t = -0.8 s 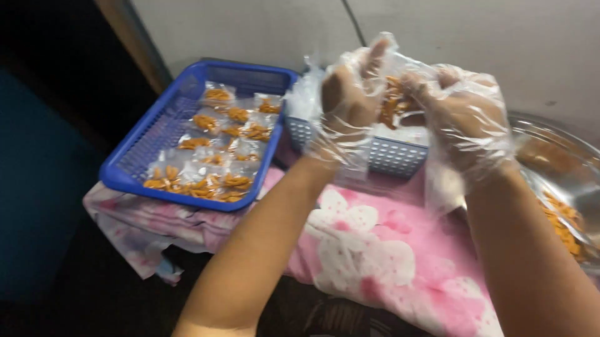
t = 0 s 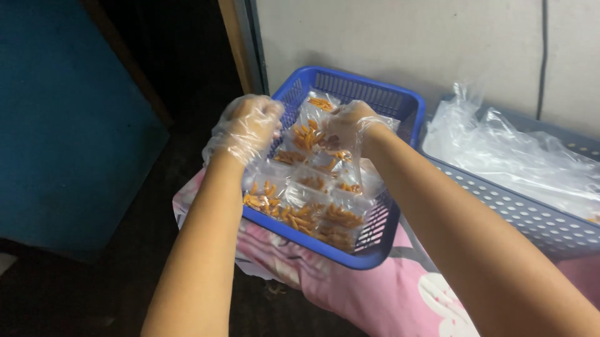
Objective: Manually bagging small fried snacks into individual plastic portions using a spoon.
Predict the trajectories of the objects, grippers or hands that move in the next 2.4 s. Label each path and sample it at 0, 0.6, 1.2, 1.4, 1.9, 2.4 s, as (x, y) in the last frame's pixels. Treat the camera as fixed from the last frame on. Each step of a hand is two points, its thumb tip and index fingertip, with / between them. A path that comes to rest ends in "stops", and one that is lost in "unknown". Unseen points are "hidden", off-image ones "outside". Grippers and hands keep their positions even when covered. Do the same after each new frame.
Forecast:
small clear bag of orange snacks: (308, 135) (285, 139) (271, 147) (271, 145) (265, 146) (266, 150)
left hand: (283, 106)/(282, 118) (282, 136)/(283, 134) (255, 151)/(255, 156) (251, 155)/(251, 163) (248, 149)/(252, 157) (240, 128)/(255, 130)
right hand: (315, 120)/(325, 119) (291, 130)/(296, 119) (283, 133)/(277, 128) (278, 131)/(272, 124) (278, 124)/(269, 124) (271, 135)/(263, 131)

